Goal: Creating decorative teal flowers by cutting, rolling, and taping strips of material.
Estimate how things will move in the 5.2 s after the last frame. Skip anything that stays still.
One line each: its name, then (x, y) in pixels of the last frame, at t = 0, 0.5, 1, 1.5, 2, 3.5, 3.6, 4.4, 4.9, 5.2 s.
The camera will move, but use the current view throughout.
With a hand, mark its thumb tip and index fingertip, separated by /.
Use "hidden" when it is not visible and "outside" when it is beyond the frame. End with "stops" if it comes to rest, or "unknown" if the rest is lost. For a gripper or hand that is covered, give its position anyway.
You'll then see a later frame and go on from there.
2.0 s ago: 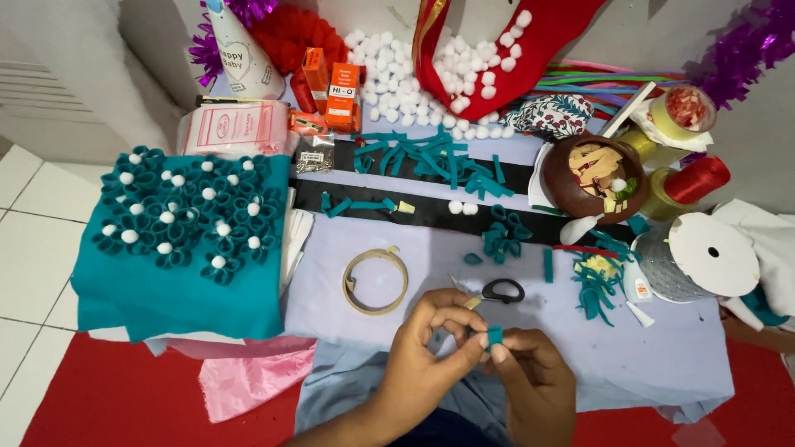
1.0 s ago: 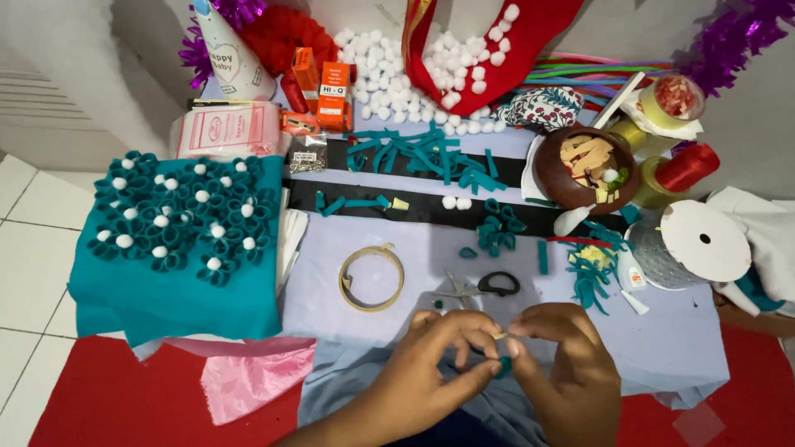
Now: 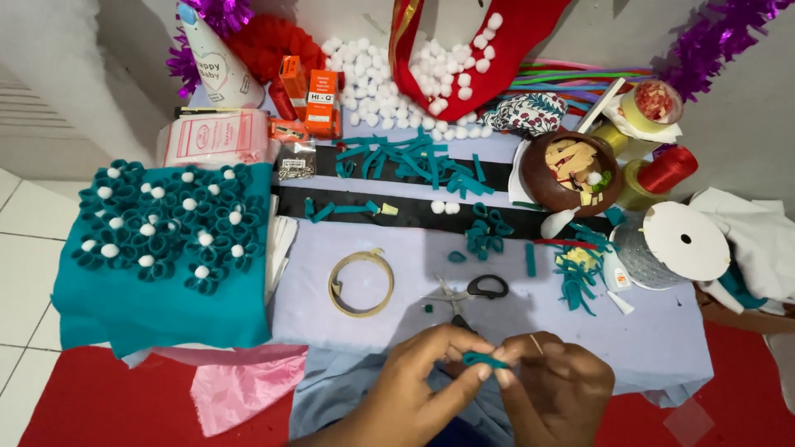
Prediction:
teal fabric strip: (484, 360) (482, 358) (484, 362) (492, 373) (494, 357) (511, 329) (511, 333) (484, 338) (509, 262) (504, 255)
small piece of yellow tape: (537, 344) (507, 374) hidden hidden hidden hidden hidden hidden hidden hidden
left hand: (485, 368)/(487, 348) (485, 369)/(487, 352) (489, 371)/(491, 354) (492, 378)/(491, 372) (489, 379)/(484, 377) (476, 376)/(478, 307) (481, 379)/(492, 316) (477, 347)/(474, 338) (428, 334)/(428, 314) (393, 322)/(398, 310)
right hand: (504, 374)/(550, 349) (510, 376)/(520, 371) (506, 364)/(516, 362) (510, 367)/(517, 367) (508, 371)/(506, 365) (507, 349)/(512, 351) (506, 349)/(511, 348) (495, 349)/(497, 347) (525, 280)/(522, 275) (481, 233)/(482, 232)

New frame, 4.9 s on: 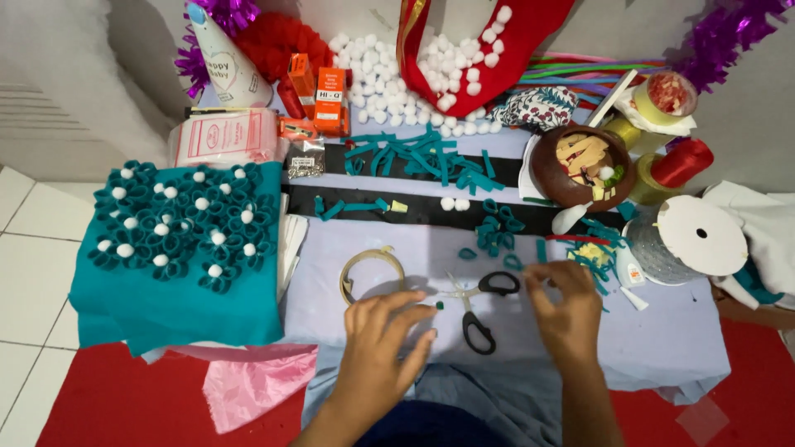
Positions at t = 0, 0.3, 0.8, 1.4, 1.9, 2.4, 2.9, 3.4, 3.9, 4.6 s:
yellow tape roll: (371, 277) (371, 277) (368, 283) (410, 317) (458, 399) (453, 415) (462, 421) (455, 413) (462, 417) (471, 438)
black-handled scissors: (478, 304) (478, 304) (478, 304) (484, 314) (540, 352) (543, 382) (544, 382) (523, 370) (526, 375) (530, 385)
teal fabric strip: (513, 262) (509, 255) (502, 243) (507, 247) stops
left hand: (432, 334)/(432, 313) (397, 322)/(402, 310) (395, 317)/(383, 279) (426, 349)/(398, 262) (461, 432)/(467, 324) (470, 441)/(480, 324) (473, 444)/(480, 320) (472, 442)/(475, 329) outside/(478, 324) outside/(487, 325)
right hand: (531, 279)/(528, 274) (486, 232)/(487, 231) (495, 245)/(497, 239) (483, 331)/(495, 305) (547, 393)/(512, 342) (540, 407)/(547, 344) (544, 396)/(542, 341) (521, 401)/(520, 355) (528, 399)/(521, 345) (519, 403)/(513, 370)

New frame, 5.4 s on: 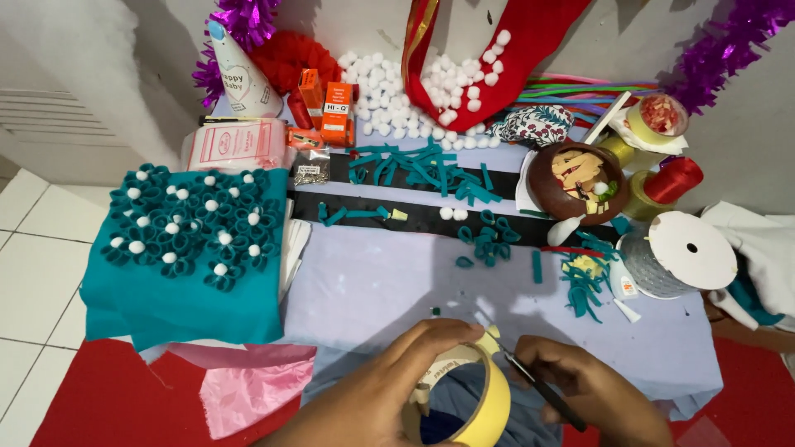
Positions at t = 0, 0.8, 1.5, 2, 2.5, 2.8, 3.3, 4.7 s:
yellow tape roll: (461, 395) (460, 396) (465, 395) (461, 395) (459, 393) (458, 391) (452, 389) (373, 275)
black-handled scissors: (528, 376) (532, 381) (529, 377) (528, 379) (529, 377) (529, 374) (522, 377) (496, 345)
left hand: outside/(486, 331) outside/(490, 333) outside/(489, 332) outside/(487, 332) outside/(484, 330) (469, 441)/(484, 330) outside/(478, 325) (455, 320)/(456, 315)
right hand: (563, 418)/(517, 376) (553, 403)/(503, 371) (537, 420)/(506, 368) (526, 415)/(505, 360) (562, 405)/(514, 373) (556, 403)/(520, 380) (516, 367)/(523, 388) (505, 377)/(507, 334)

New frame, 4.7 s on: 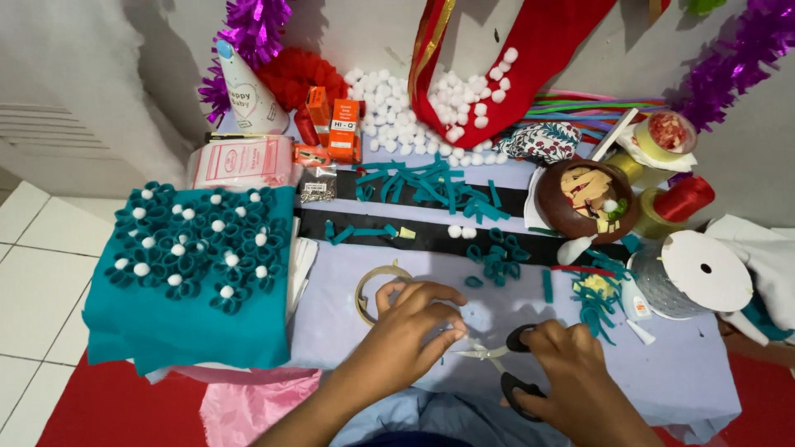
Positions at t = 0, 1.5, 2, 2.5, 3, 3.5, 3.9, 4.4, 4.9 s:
black-handled scissors: (507, 363) (492, 311) stops
teal fabric strip: hidden (441, 165) (448, 257) (468, 341) (476, 352) stops
small piece of yellow tape: (470, 329) (355, 260) (385, 267) (457, 297) (458, 305) (458, 302) (457, 308) (467, 301) (468, 301)
left hand: (463, 335)/(463, 330) (355, 288)/(345, 263) (382, 290)/(379, 269) (460, 337)/(451, 306) (468, 345)/(449, 306) (472, 356)/(449, 304) (471, 361)/(452, 312) (478, 364)/(461, 308) (479, 364)/(461, 306)
right hand: (512, 392)/(513, 348) (451, 153)/(448, 156) (456, 264)/(454, 264) (479, 340)/(472, 343) (488, 355)/(483, 352) (519, 339)/(502, 344) (572, 345)/(556, 366) (493, 358)/(485, 362) (498, 354)/(494, 343)

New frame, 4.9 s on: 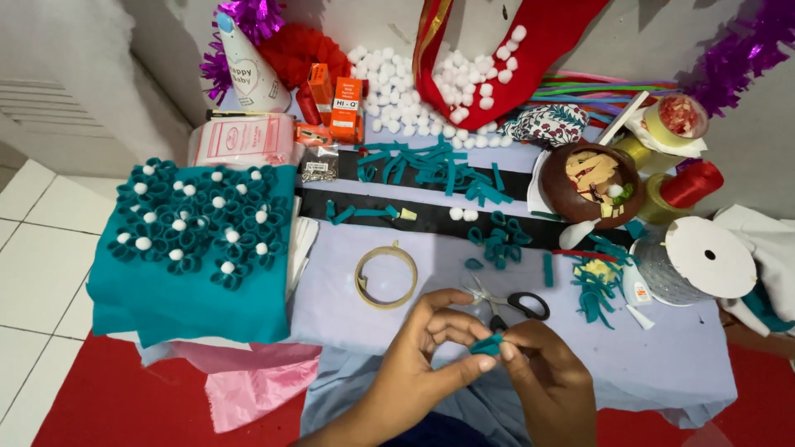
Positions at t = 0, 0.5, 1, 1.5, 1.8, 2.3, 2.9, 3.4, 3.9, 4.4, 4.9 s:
left hand: (489, 360)/(470, 301) (482, 355)/(483, 309) (480, 340)/(461, 295) (488, 359)/(474, 321) (486, 357)/(477, 327) (488, 356)/(483, 327) (486, 357)/(473, 322) (495, 361)/(479, 329) (486, 349)/(472, 309) stops
right hand: (507, 349)/(503, 338) (502, 348)/(497, 345) (509, 348)/(496, 355) (505, 356)/(507, 351) (506, 352)/(507, 344) (511, 349)/(509, 346) (505, 355)/(507, 334) (503, 357)/(499, 349) (511, 353)/(498, 344) (499, 352)/(499, 343) (524, 340)/(514, 330)

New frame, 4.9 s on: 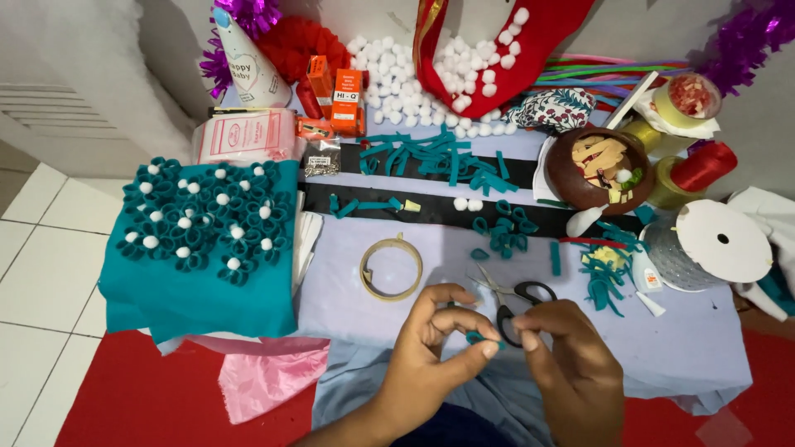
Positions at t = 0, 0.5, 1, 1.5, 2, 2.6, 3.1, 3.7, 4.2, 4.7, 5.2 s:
teal fabric strip: (482, 339) (491, 358) (482, 340) (485, 342) (490, 342) (489, 342) (476, 332) (496, 341) stops
small piece of yellow tape: (482, 299) (497, 314) (515, 358) (509, 353) (511, 354) (506, 348) (494, 335) hidden hidden hidden hidden
left hand: (494, 343)/(473, 303) (506, 367)/(490, 314) (493, 347)/(474, 293) (494, 348)/(471, 298) (498, 348)/(472, 296) (497, 346)/(469, 305) (485, 332)/(455, 308) (503, 344)/(476, 314) (492, 344)/(482, 325) (501, 355)/(476, 306) (499, 348)/(481, 316)
right hand: (529, 333)/(518, 322) (506, 323)/(509, 316) (524, 354)/(525, 352) (517, 358)/(517, 354) (520, 353)/(521, 350) (512, 349)/(515, 349) (646, 297)/(635, 311) (520, 353)/(525, 344) (527, 349)/(521, 351) (521, 355)/(524, 355) (520, 352)/(522, 351)

